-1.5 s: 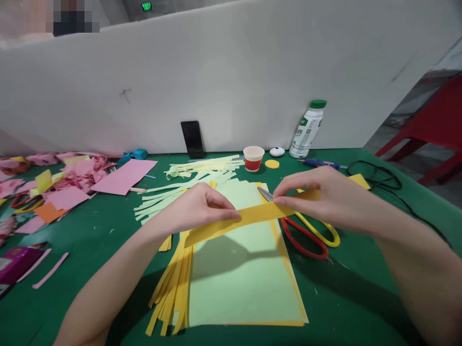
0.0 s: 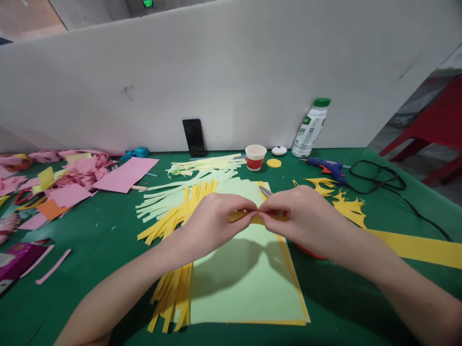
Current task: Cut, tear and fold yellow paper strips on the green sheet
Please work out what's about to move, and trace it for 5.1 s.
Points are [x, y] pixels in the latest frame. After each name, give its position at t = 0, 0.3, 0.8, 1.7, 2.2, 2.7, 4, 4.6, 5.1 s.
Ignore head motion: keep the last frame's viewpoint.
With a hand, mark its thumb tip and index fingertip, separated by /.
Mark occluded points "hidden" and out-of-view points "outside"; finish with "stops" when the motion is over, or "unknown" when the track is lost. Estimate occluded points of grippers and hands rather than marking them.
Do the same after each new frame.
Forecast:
long folded yellow paper strip: [303, 224] [303, 223] [301, 210] [302, 224] [297, 211] [254, 214] [253, 211] [250, 204] [247, 204]
left hand: [254, 212]/[258, 217] [244, 211]/[248, 219] [226, 192]/[229, 198] [244, 208]/[248, 214] [234, 187]/[237, 187] [246, 206]/[245, 214] [252, 215]/[242, 230] [245, 208]/[234, 232] [242, 206]/[233, 228]
right hand: [266, 212]/[273, 229] [267, 213]/[270, 227] [275, 205]/[281, 218] [271, 210]/[274, 224] [269, 205]/[267, 217] [253, 208]/[251, 212] [265, 208]/[267, 217] [276, 192]/[277, 199] [267, 191]/[263, 194]

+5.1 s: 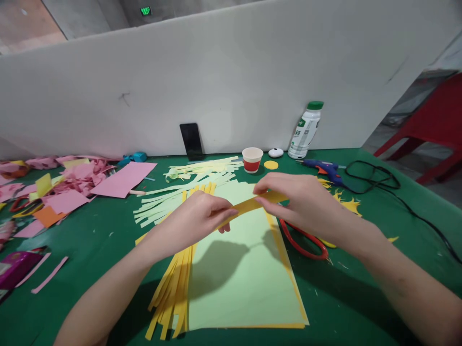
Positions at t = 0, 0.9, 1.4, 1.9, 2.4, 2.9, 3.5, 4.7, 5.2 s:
long folded yellow paper strip: [243, 208] [240, 204] [243, 209] [239, 205] [241, 216] [243, 211] [241, 207] [245, 197] [255, 194]
left hand: [237, 210]/[229, 232] [235, 209]/[234, 227] [238, 216]/[237, 232] [235, 211]/[234, 229] [240, 221]/[231, 239] [243, 218]/[228, 234] [239, 213]/[233, 223] [221, 195]/[225, 199] [214, 189]/[205, 201]
right hand: [261, 195]/[259, 197] [270, 187]/[265, 185] [254, 202]/[252, 210] [301, 160]/[292, 168] [244, 218]/[243, 223] [265, 198]/[264, 203] [279, 187]/[276, 179] [303, 195]/[312, 214] unknown

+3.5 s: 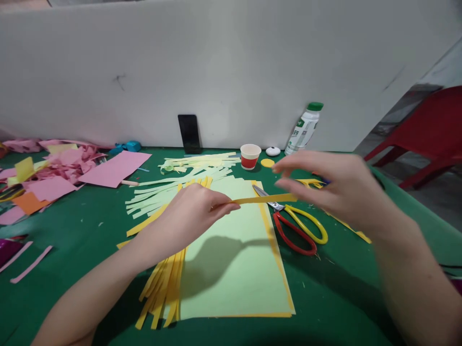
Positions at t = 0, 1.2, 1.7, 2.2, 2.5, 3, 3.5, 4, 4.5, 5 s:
long folded yellow paper strip: [240, 201] [243, 192] [252, 189] [214, 205] [225, 199] [220, 204] [217, 210] [213, 209] [200, 215] [198, 225]
left hand: [237, 207]/[230, 217] [219, 189]/[222, 193] [212, 182]/[202, 194] unknown
right hand: [279, 182]/[276, 175] [301, 192]/[308, 210] unknown

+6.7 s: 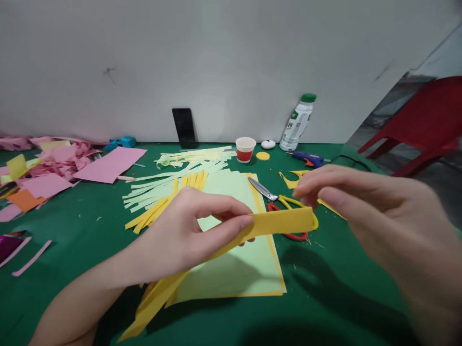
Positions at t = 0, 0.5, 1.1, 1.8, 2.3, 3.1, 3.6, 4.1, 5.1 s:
long folded yellow paper strip: [220, 244] [216, 249] [227, 222] [261, 224] [281, 218] [313, 233] [307, 217] [288, 222] [301, 206]
left hand: [250, 221]/[251, 239] [257, 225]/[251, 244] [246, 210]/[237, 230] [246, 224]/[234, 246] [238, 215]/[230, 233] [250, 223]/[254, 228] [228, 197]/[230, 202] [248, 212]/[252, 215] [225, 190]/[225, 195]
right hand: [308, 193]/[301, 203] [274, 215]/[277, 227] [303, 178]/[302, 176] [281, 216]/[284, 227] [281, 214]/[288, 232] [258, 222]/[262, 239] [273, 209]/[285, 227] [260, 217]/[265, 231] [281, 200]/[282, 215]

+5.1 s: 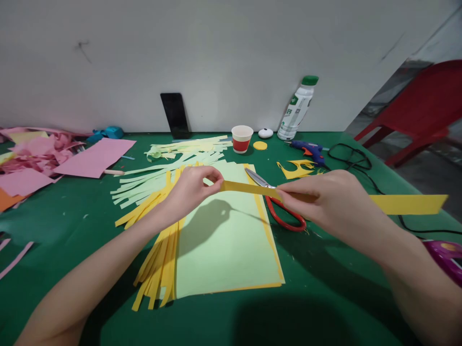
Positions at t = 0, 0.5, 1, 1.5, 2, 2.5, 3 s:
long folded yellow paper strip: [303, 197] [272, 204] [262, 212] [236, 191] [234, 178] [236, 186] [217, 143]
left hand: [221, 182]/[222, 188] [242, 207]/[234, 210] [238, 217]/[227, 229] [208, 196]/[204, 208] [197, 187]/[191, 197] [201, 193]/[195, 199] [192, 171]/[217, 176]
right hand: [282, 192]/[282, 207] [261, 203]/[256, 211] [254, 209]/[250, 215] [280, 182]/[281, 189] [319, 159]/[321, 162] [282, 182]/[277, 184] [270, 175]/[265, 182]

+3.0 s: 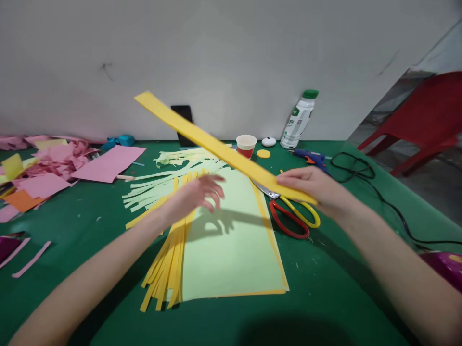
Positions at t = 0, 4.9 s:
long folded yellow paper strip: [224, 152] [223, 211]
scissors with red and yellow handles: [282, 202] [304, 271]
left hand: [203, 178]/[224, 182] [244, 214]/[243, 219]
right hand: [273, 182]/[268, 189] [303, 281]/[281, 292]

